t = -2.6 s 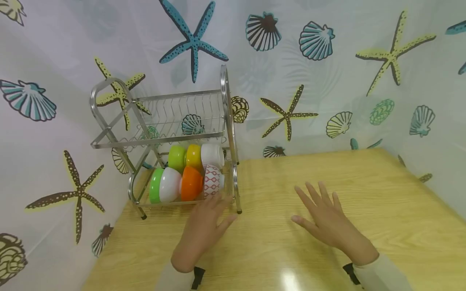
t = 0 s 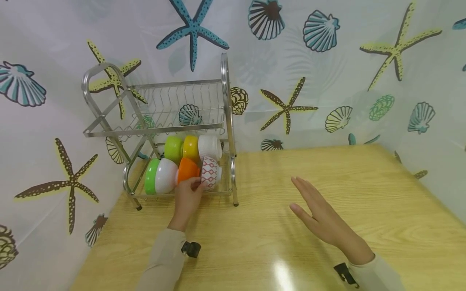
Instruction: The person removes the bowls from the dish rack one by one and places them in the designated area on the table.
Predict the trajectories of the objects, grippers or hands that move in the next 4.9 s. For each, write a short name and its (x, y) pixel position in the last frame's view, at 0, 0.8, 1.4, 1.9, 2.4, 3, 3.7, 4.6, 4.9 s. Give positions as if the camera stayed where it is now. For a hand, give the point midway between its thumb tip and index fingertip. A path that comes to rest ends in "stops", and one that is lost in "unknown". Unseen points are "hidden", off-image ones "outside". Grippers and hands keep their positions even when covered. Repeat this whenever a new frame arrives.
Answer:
red-patterned bowl with blue interior: (210, 173) (211, 172) (214, 173) (216, 172) (220, 171) (228, 175) (244, 182) (258, 192) (259, 196)
left hand: (208, 178) (208, 176) (206, 174) (208, 174) (213, 178) (224, 190) (237, 200) (251, 207) (253, 210)
right hand: (290, 189) (290, 192) (287, 193) (287, 194) (288, 195) (285, 194) (284, 193) (277, 199) (273, 205)

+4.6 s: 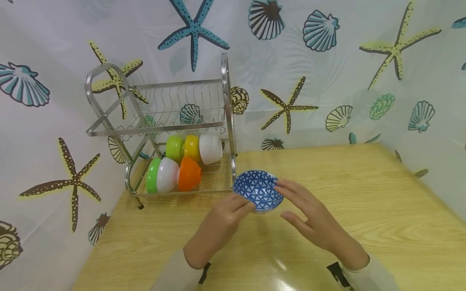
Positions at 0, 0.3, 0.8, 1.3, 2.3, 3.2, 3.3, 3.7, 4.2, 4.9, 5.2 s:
red-patterned bowl with blue interior: (258, 191) (259, 194) (262, 196) (265, 197) (266, 196) (277, 177) (279, 176) (279, 173) (278, 172) (279, 174) (279, 177)
left hand: (252, 205) (254, 208) (256, 210) (260, 212) (262, 213) (236, 186) (233, 185) (220, 179) (211, 176) (204, 172) (204, 172)
right hand: (277, 198) (274, 204) (271, 211) (276, 213) (278, 212) (283, 192) (284, 191) (282, 185) (281, 183) (281, 183) (280, 187)

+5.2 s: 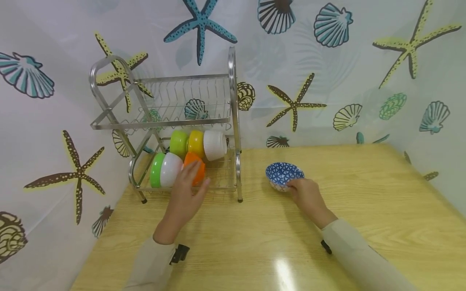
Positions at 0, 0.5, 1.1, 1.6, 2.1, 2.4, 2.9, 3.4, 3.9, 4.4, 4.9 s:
left hand: (209, 169) (209, 171) (208, 170) (206, 168) (200, 166) (196, 165) (191, 167) (191, 170) stops

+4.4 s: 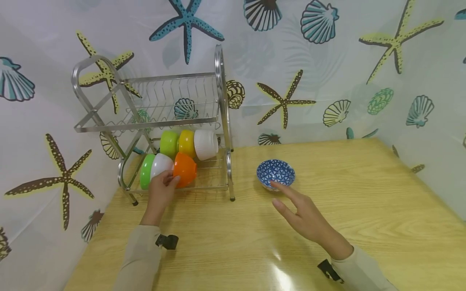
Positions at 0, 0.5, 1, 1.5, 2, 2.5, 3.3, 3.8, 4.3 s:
orange bowl: (184, 170) (185, 170) (186, 170) (190, 169) (191, 168) (193, 168) (196, 172) (200, 175) (207, 179)
left hand: (183, 173) (182, 173) (184, 173) (187, 172) (188, 172) (189, 174) (190, 182) (193, 188) (202, 194)

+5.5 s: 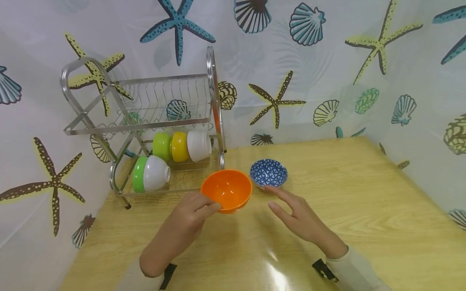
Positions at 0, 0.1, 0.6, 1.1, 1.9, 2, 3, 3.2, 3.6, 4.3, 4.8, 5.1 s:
orange bowl: (227, 191) (228, 192) (237, 199) (243, 203) (246, 203) (246, 204) (249, 201) (248, 201) (250, 197) (268, 180) (291, 164) (303, 162)
left hand: (219, 207) (220, 208) (228, 213) (236, 217) (239, 217) (239, 217) (241, 217) (241, 217) (243, 215) (215, 187) (193, 177) (187, 177)
right hand: (267, 193) (267, 193) (263, 197) (258, 205) (255, 218) (256, 219) (259, 219) (260, 219) (260, 214) (274, 200) (291, 185) (300, 179)

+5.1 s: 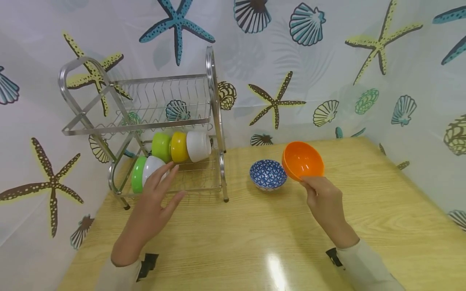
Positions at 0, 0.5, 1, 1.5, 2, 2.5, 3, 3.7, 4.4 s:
left hand: (186, 178) (175, 176) (165, 177) (164, 179) (164, 180) (162, 177) (160, 177) (158, 177) (150, 173)
right hand: (300, 180) (304, 178) (304, 177) (302, 175) (301, 177) (299, 181) (295, 176) (289, 174) (282, 183)

